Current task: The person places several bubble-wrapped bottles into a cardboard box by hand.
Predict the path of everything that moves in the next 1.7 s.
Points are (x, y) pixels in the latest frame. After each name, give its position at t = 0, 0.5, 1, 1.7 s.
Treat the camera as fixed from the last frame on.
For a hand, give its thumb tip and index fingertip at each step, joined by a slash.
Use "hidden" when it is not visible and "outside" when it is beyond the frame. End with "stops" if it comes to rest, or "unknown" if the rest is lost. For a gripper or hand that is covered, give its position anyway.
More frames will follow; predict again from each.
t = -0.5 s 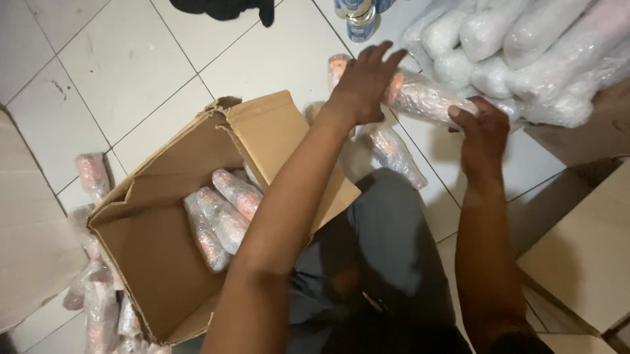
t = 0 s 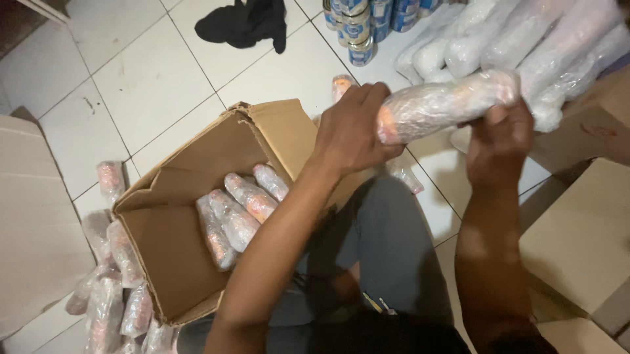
bubble-wrapped bottle with orange label: (446, 105) (345, 134) (269, 192) (233, 203)
left hand: (402, 154)/(390, 108) (363, 209)/(325, 170) (287, 268)/(262, 216) (181, 250)/(170, 225)
right hand: (496, 112)/(484, 95) (367, 180)/(367, 126) (303, 206)/(287, 176) (235, 230)/(245, 196)

